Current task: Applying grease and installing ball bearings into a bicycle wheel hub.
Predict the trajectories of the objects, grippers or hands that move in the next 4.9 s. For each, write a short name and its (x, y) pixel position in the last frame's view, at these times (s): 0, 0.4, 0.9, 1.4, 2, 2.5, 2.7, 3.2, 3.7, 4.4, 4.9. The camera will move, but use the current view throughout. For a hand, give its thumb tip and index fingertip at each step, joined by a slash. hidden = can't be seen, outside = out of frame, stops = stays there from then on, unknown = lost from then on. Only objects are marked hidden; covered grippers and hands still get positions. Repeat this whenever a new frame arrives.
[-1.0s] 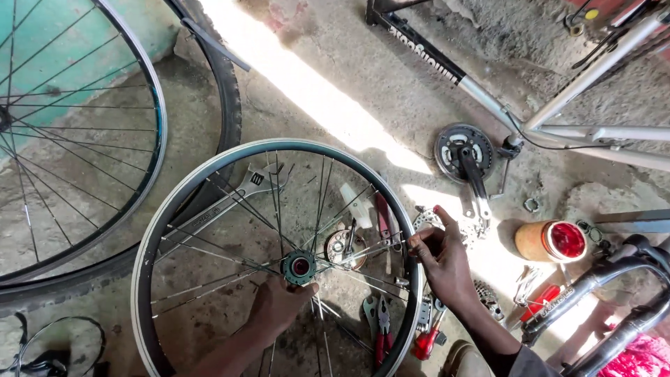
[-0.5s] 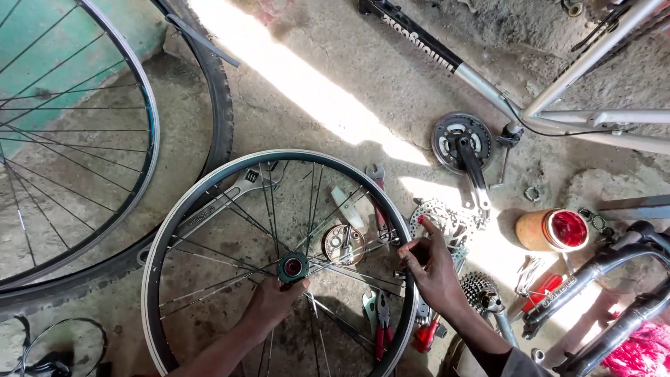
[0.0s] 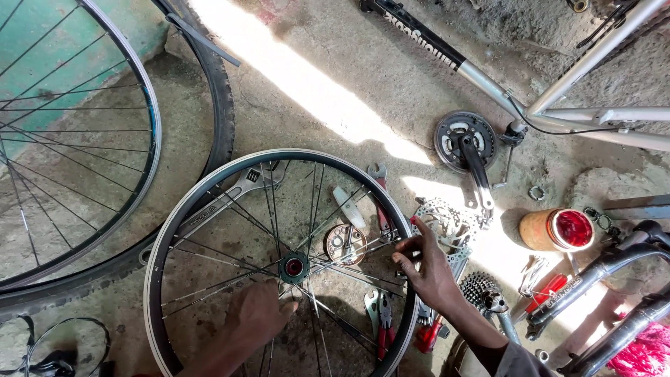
black-rimmed bicycle wheel with greased hub: (293, 268) (290, 272) (292, 271) (292, 273) (287, 273) (283, 282) (282, 280) (280, 275) (276, 276) (284, 277) (298, 278)
small round parts tin: (344, 244) (344, 244) (344, 244) (344, 244) (344, 244) (344, 244) (344, 244) (344, 244) (371, 246) (441, 236) (465, 244)
metal hub axle: (349, 237) (349, 237) (349, 237) (349, 237) (349, 237) (349, 237) (349, 237) (349, 237) (380, 225) (445, 213) (478, 221)
left hand: (292, 302)/(267, 299) (319, 269)/(312, 260) (322, 260)/(322, 241) (334, 255)/(332, 248) (338, 245)/(338, 238) (348, 274)/(333, 271) (346, 292)/(325, 269) (334, 284)/(328, 277) (332, 287)/(325, 280) (342, 291)/(336, 277) (350, 295)/(344, 270)
right hand: (394, 256)/(414, 214) (369, 256)/(384, 213) (364, 253)/(381, 208) (370, 233)/(391, 199) (373, 244)/(389, 208) (397, 246)/(421, 213) (408, 247)/(434, 219) (408, 240)/(428, 220) (391, 241)/(397, 223) (455, 243)/(465, 221) (487, 252)/(504, 236)

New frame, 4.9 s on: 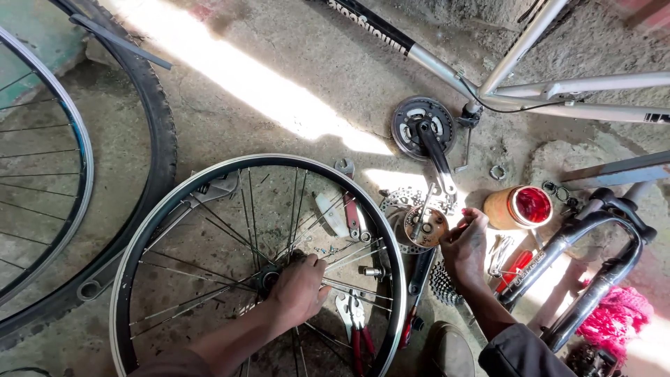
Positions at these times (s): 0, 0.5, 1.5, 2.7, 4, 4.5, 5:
small round parts tin: (424, 227) (407, 235) (434, 255) stops
metal hub axle: (424, 207) (401, 218) (435, 234) (438, 226) (463, 215) (462, 222) (461, 228)
left hand: (325, 290)/(315, 265) (339, 284)/(336, 265) (264, 302)/(241, 266) (269, 314)/(246, 289) (265, 314)/(243, 282) (267, 315)/(243, 285) (268, 315)/(244, 288)
right hand: (452, 230)/(467, 212) (435, 238)/(448, 216) (449, 264)/(470, 246) (430, 241)/(451, 216) (474, 221)/(487, 205) (464, 225)/(489, 204) (432, 287)/(442, 266)

